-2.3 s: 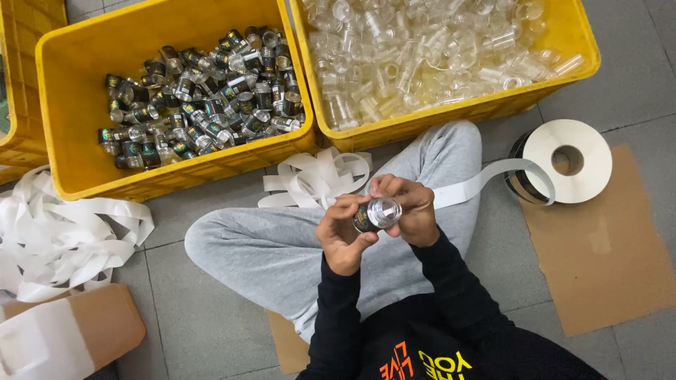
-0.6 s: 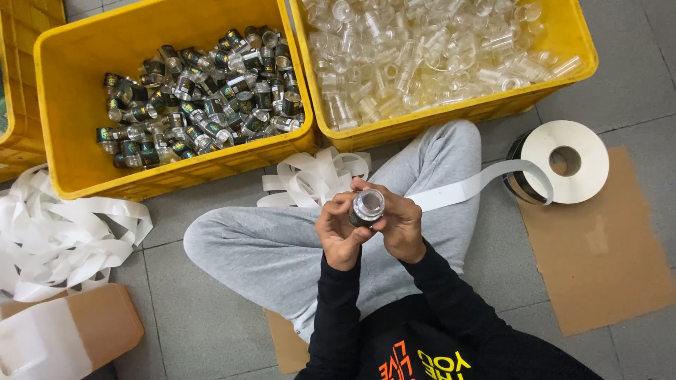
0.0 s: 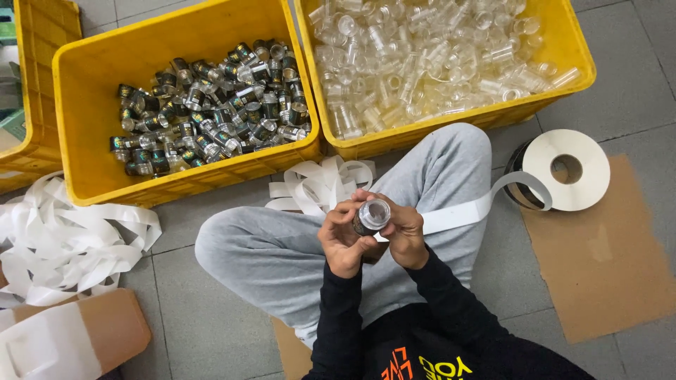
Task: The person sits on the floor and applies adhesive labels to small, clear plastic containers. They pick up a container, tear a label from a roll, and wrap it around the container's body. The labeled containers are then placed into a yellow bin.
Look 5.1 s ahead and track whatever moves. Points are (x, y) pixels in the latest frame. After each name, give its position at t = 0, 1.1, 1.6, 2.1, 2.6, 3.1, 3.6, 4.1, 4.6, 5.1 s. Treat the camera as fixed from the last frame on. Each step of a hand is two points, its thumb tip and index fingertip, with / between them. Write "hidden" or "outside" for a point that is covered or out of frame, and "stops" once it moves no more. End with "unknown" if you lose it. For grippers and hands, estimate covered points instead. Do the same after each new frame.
small clear jar with black label: (371, 216) (245, 108) hidden hidden hidden hidden hidden hidden hidden hidden
small clear plastic jar: hidden hidden hidden hidden hidden (379, 95) (367, 95) (373, 76) (379, 113) (393, 140)
white backing strip with black labels: (454, 216) (454, 216) (454, 216) (454, 216) (454, 216) (454, 216) (389, 223) (334, 146) (342, 128) (305, 105)
left hand: (377, 241)/(355, 221) (226, 125)/(241, 113) (296, 131)/(289, 134) (314, 147)/(308, 151) (324, 156)/(316, 158) (332, 169)/(326, 166) (380, 243)/(381, 211) (351, 189)/(353, 186) (343, 135)/(338, 132) (342, 158)/(341, 150)
right hand: (386, 230)/(366, 198) (397, 172)/(376, 173) (382, 140)/(386, 127) (381, 134)/(385, 116) (392, 134)/(394, 116) (373, 106)/(381, 89) (365, 78)/(356, 81) (384, 51)/(354, 67) (374, 160)/(362, 114) (395, 162)/(376, 141)

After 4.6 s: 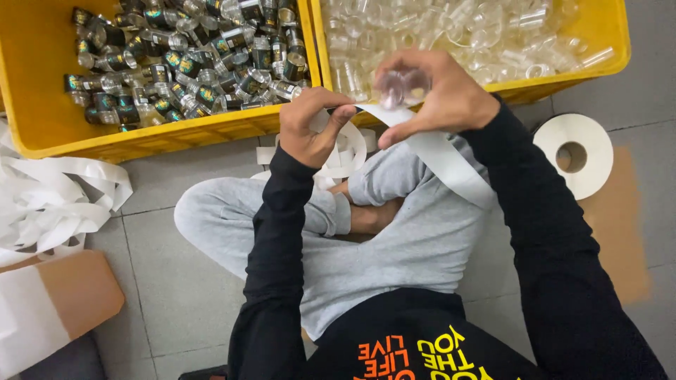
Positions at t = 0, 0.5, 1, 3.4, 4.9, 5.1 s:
small clear plastic jar: (401, 88) (411, 122) (480, 162) (659, 125) (393, 170) hidden
white backing strip with black labels: (435, 154) (373, 138) (385, 167) (319, 203) (473, 133) (476, 133)
black adhesive label: hidden hidden hidden (95, 249) (346, 153) (347, 153)
left hand: (355, 111)/(349, 106) (351, 139)/(350, 128) (330, 186)/(322, 165) (29, 284)/(16, 260) (328, 159)/(321, 136) (329, 157)/(324, 135)
right hand: (387, 143)/(380, 86) (410, 148)/(391, 121) (471, 186)/(454, 160) (627, 177)/(629, 142) (360, 154)/(359, 159) (357, 164)/(355, 165)

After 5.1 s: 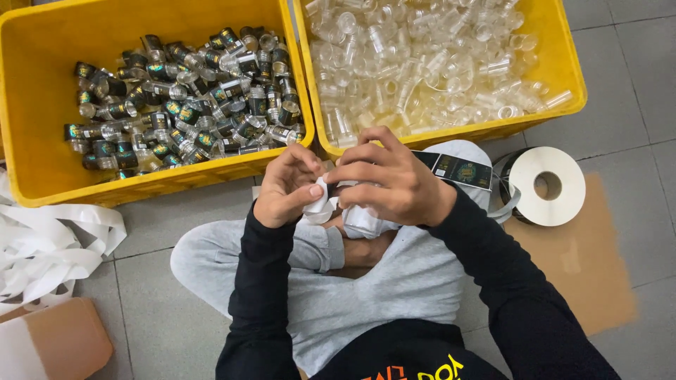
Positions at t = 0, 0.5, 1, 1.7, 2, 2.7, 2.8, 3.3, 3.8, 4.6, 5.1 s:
small clear plastic jar: hidden hidden hidden (365, 203) hidden hidden hidden hidden hidden (585, 123) (479, 102)
white backing strip with black labels: (449, 167) (452, 168) (456, 173) (457, 178) (451, 175) (449, 174) (449, 173) (451, 177) (460, 187) (400, 200) (395, 229)
black adhesive label: (334, 184) (336, 183) (339, 182) (340, 186) hidden hidden hidden hidden hidden (461, 128) (390, 110)
left hand: (317, 188)/(312, 167) (320, 183)/(316, 163) (320, 182)/(317, 165) (325, 183)/(324, 166) (333, 188)/(331, 165) (337, 192)/(336, 167) (337, 192)/(336, 170) (337, 193)/(334, 170) (332, 187)/(328, 167) (318, 197)/(330, 178) (340, 184)/(334, 157)
right hand: (341, 197)/(340, 197) (341, 194)/(341, 195) (343, 183)/(346, 192) (342, 185)/(344, 191) (348, 178)/(339, 190) (356, 183)/(343, 194) (353, 185)/(343, 196) (352, 186)/(346, 196) (362, 190)/(350, 198) (520, 131)/(557, 103) (425, 111)/(451, 95)

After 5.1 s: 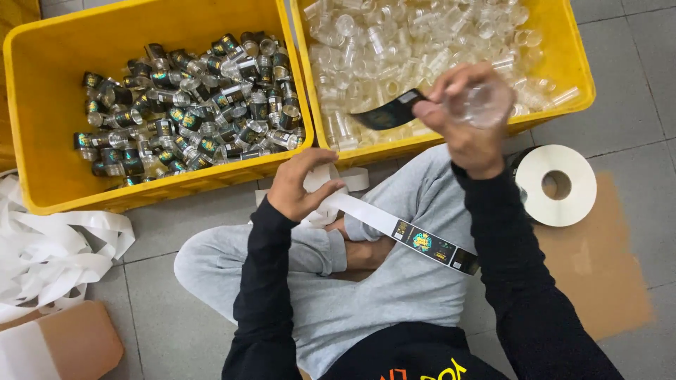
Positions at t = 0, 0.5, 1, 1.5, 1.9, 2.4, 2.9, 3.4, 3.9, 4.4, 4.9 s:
small clear plastic jar: (478, 101) (376, 144) (370, 152) (382, 148) (361, 131) (346, 139) (351, 138) (348, 137) (345, 151) (352, 183) (350, 152)
black adhesive label: (389, 111) (320, 159) (310, 157) (303, 155) (325, 165) (323, 165) (322, 169) (318, 170) (313, 172) (310, 188) (312, 191)
left hand: (341, 185)/(335, 158) (337, 161)/(327, 149) (322, 157)/(311, 146) (316, 162)/(293, 145) (339, 184)/(318, 157) (338, 189)/(319, 158) (335, 193)/(314, 163) (333, 199)/(310, 168) (326, 201)/(303, 171) (319, 221)/(305, 182) (327, 224)/(300, 184)
right hand: (424, 111)/(450, 94) (331, 160)/(352, 143) (330, 170)/(347, 151) (399, 149)/(362, 144) (380, 130)/(360, 109) (343, 170)/(362, 109) (332, 176)/(358, 103) (331, 190)/(358, 105) (371, 152)/(366, 126) (382, 197)/(343, 172) (376, 167)/(346, 128)

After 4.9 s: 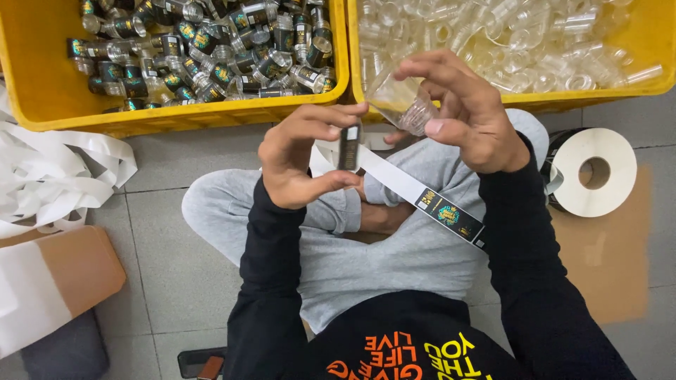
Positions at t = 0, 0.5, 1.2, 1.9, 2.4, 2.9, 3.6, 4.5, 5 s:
small clear plastic jar: (402, 103) (396, 110) (399, 127) (419, 122) (399, 119) (402, 116) (424, 129) (413, 139) (418, 140)
black adhesive label: (349, 147) (356, 162) (349, 173) (350, 169) (353, 175) (351, 170) (365, 160) (386, 177) (384, 169)
left hand: (359, 188)/(337, 138) (365, 195)/(344, 156) (349, 205)/(336, 165) (357, 202)/(338, 158) (356, 206)/(345, 167) (360, 204)/(344, 160) (376, 182)/(370, 163) (393, 191)/(389, 177) (390, 186)/(385, 169)
right hand: (431, 128)/(405, 70) (418, 161)/(415, 64) (408, 169)/(412, 86) (433, 170)/(441, 79) (403, 156)/(407, 79) (404, 149)/(410, 73) (447, 164)/(426, 83) (438, 175)/(408, 90) (431, 182)/(413, 82)

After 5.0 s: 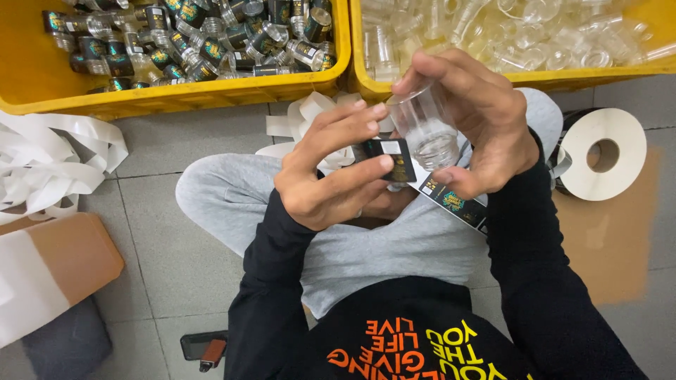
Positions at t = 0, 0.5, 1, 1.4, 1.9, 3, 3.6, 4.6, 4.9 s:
small clear plastic jar: (425, 128) (421, 129) (418, 130) (418, 131) (417, 132) (414, 136) (393, 151) (373, 126) (376, 116)
black adhesive label: (387, 159) (383, 142) (380, 142) (380, 141) (379, 140) (379, 141) (375, 154) (360, 140) (367, 128)
left hand: (393, 178)/(388, 160) (393, 161)/(389, 147) (392, 157)/(385, 145) (391, 155)/(383, 142) (391, 156)/(385, 141) (390, 157)/(387, 142) (384, 158)/(350, 148) (351, 134)/(310, 133) (366, 137)/(329, 118)
right hand: (437, 173)/(421, 63) (430, 174)/(414, 68) (426, 176)/(408, 72) (427, 177)/(409, 71) (425, 173)/(408, 72) (424, 179)/(407, 81) (411, 193)/(373, 110) (416, 144)/(407, 62) (419, 128)/(405, 85)

